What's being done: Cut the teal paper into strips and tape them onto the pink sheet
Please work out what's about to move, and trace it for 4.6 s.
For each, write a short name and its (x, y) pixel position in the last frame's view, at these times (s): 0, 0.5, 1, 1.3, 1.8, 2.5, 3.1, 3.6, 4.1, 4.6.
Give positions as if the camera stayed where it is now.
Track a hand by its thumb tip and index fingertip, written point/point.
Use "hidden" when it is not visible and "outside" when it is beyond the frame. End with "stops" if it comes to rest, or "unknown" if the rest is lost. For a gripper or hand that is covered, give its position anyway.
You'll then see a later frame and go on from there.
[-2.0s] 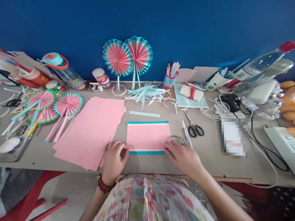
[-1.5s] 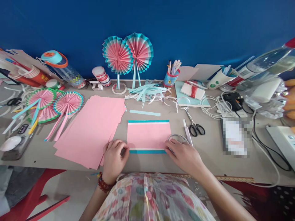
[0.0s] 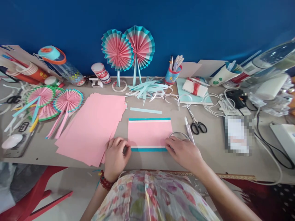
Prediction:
thin roll of white tape: (179, 138) (179, 138) (179, 138) (180, 137) (185, 138) (187, 137) (189, 138) (191, 141) (193, 146) (193, 146)
left hand: (127, 146)/(128, 147) (123, 149)/(128, 143) (146, 162)/(153, 147) (156, 174)/(163, 145) (156, 172)/(162, 146) (161, 162)/(167, 148) (165, 162)/(173, 153) (169, 166)/(174, 153) (169, 171)/(177, 153) (169, 172)/(177, 153)
right hand: (169, 144)/(169, 145) (169, 144)/(169, 145) (168, 145)/(168, 146) (169, 146)/(168, 146) (174, 146)/(175, 144) (175, 145)/(175, 142) (180, 146)/(177, 142) (180, 148)/(178, 145) (182, 150)/(179, 150) (181, 150)/(180, 153)

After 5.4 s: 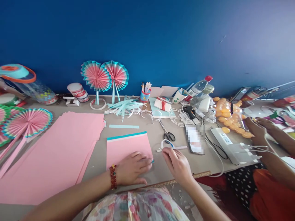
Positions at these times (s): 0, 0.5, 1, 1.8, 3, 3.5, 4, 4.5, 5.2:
pink sheet with teal borders: (129, 149) (130, 149) (131, 154) (131, 154) (131, 152) (128, 158) (134, 154) (135, 149) (137, 149)
thin roll of white tape: (167, 146) (155, 115) (154, 119) (151, 112) (148, 114) stops
pale pink pen knife: (179, 148) (172, 128) stops
left hand: (147, 185)/(152, 166) (143, 168)/(147, 161) (121, 156)/(127, 151) (120, 153)/(125, 151) (106, 147)/(108, 141) (109, 143)/(108, 141) (109, 143)/(111, 144) (111, 143)/(112, 146) (111, 144)/(113, 148)
right hand: (165, 153)/(162, 151) (151, 119)/(149, 118) (155, 125)/(149, 121) (153, 118)/(149, 117) (142, 139)/(137, 133) (119, 142)/(118, 139) (122, 138)/(116, 138) (114, 143)/(114, 143) (116, 143)/(116, 145)

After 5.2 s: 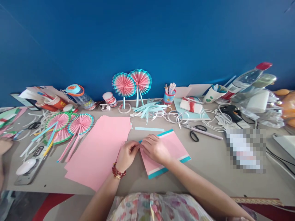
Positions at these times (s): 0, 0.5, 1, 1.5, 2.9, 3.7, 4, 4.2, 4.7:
white tape backing strip: hidden hidden (143, 145) (142, 146) (203, 141) (198, 103) (172, 127) stops
left hand: (138, 146)/(140, 150) (138, 146)/(140, 150) (139, 147)/(140, 149) (139, 148)/(140, 150) (137, 144)/(138, 141) (137, 167)/(136, 165) (137, 167)/(136, 164) (136, 166)/(136, 163) (128, 170)/(130, 167)
right hand: (143, 145)/(143, 147) (143, 145)/(143, 149) (143, 146)/(142, 148) (143, 146)/(144, 149) (224, 139)/(230, 144) (211, 110)/(211, 109) (169, 138)/(164, 136) (148, 172)/(144, 166) (143, 170)/(143, 168)

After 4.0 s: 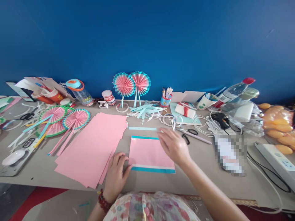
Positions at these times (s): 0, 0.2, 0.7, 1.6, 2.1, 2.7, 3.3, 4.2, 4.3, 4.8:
white tape backing strip: (152, 167) (152, 167) (152, 167) (152, 167) (152, 167) (152, 167) (152, 167) (138, 164) (138, 164) (188, 150)
left hand: (129, 165)/(128, 162) (128, 164)/(128, 160) (120, 166)/(123, 165) (124, 163)/(124, 160) (128, 165)/(127, 153) (129, 166)/(127, 152) (128, 167)/(128, 153) (128, 167)/(128, 154) stops
right hand: (162, 138)/(157, 136) (139, 169)/(136, 163) (135, 168)/(135, 166) (135, 168)/(137, 168) (134, 166)/(134, 166) (134, 165)/(135, 167) (134, 166)/(134, 167) (136, 163)/(136, 165) (138, 161)/(137, 164) (204, 144)/(204, 145)

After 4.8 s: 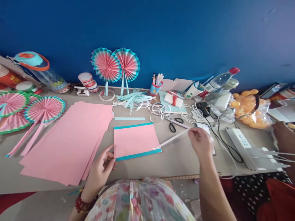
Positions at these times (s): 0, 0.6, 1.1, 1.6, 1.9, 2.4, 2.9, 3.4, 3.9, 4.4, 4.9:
light teal paper strip: (130, 118) (130, 118) (130, 118) (130, 119) (130, 119) (131, 124) (130, 131) (129, 131) (126, 131) stops
white tape backing strip: (174, 138) (206, 104) hidden hidden hidden hidden hidden hidden hidden hidden hidden
left hand: (114, 158)/(113, 147) (111, 159)/(113, 153) (112, 129)/(116, 128) (119, 120)/(120, 119) (119, 120)/(120, 119) (116, 124)/(117, 122) (115, 131)/(116, 132) (117, 131)/(117, 132) (117, 131)/(118, 132) (117, 133)/(119, 129) (109, 133)/(112, 130)
right hand: (190, 132)/(189, 132) (216, 109)/(212, 103) (161, 119)/(157, 118) (143, 120)/(139, 119) (144, 119)/(139, 119) (147, 124)/(145, 123) (145, 131)/(146, 133) (141, 130)/(142, 132) (135, 130)/(135, 132) (132, 132)/(132, 134) (128, 131)/(129, 133)

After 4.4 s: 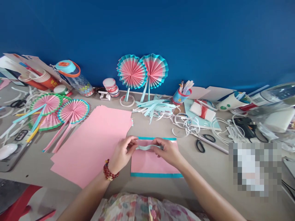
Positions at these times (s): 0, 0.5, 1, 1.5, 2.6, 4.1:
light teal paper strip: (146, 147) (146, 146) (145, 141) (144, 141) (144, 141) (151, 142)
left hand: (136, 145)/(138, 140) (129, 145)/(131, 142) (131, 156)/(137, 153) (131, 156)/(137, 152) (132, 156)/(137, 149) (132, 155)/(136, 148)
right hand: (153, 146)/(152, 148) (149, 145)/(148, 146) (147, 140)/(147, 141) (145, 139)/(145, 141) (145, 140)/(145, 142) (164, 143)/(163, 142)

